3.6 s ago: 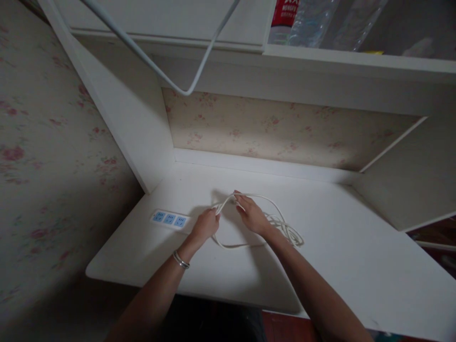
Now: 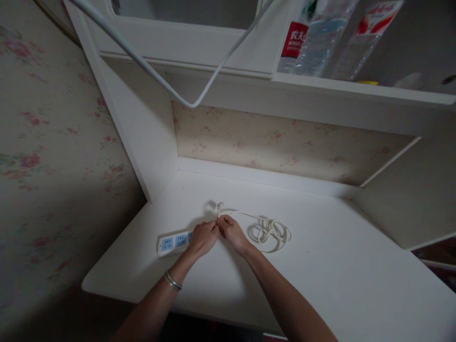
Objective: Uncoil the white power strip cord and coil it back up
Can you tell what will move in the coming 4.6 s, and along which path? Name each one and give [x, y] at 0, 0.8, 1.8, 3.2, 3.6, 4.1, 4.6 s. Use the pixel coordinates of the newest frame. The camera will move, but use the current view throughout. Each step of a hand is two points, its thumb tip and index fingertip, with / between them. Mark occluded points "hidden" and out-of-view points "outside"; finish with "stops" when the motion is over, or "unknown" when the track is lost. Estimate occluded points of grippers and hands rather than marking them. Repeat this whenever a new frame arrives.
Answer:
white power strip with cord: [180, 240] [180, 237] [168, 223] [181, 241] [183, 239] [181, 238] [175, 230]
left hand: [216, 227]/[219, 231] [218, 223]/[220, 227] [204, 208]/[202, 209] [220, 211]/[218, 215] [223, 215]/[220, 220] [227, 222]/[221, 230] [216, 211]/[211, 216]
right hand: [218, 216]/[217, 225] [223, 227]/[215, 217] [329, 239]/[325, 241] [216, 223]/[212, 221] [235, 220]/[229, 209] [233, 217]/[233, 225] [298, 227]/[294, 228]

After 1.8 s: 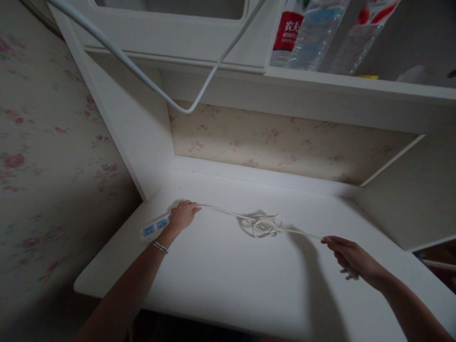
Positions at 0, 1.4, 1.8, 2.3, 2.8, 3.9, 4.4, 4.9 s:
white power strip with cord: [161, 224] [173, 242] [176, 240] [173, 240] [168, 232] [196, 254] [195, 256] [194, 259]
left hand: [199, 208]/[197, 210] [214, 211]/[212, 215] [217, 216]/[215, 221] [221, 223]/[215, 231] [210, 211]/[206, 217] [216, 216]/[222, 222] [219, 214]/[220, 207] [218, 213]/[219, 212]
right hand: [326, 240]/[322, 242] [209, 224]/[205, 222] [230, 221]/[224, 210] [227, 218]/[226, 226] [293, 228]/[289, 229] [220, 213]/[221, 222] [229, 213]/[227, 213] [228, 221]/[221, 209]

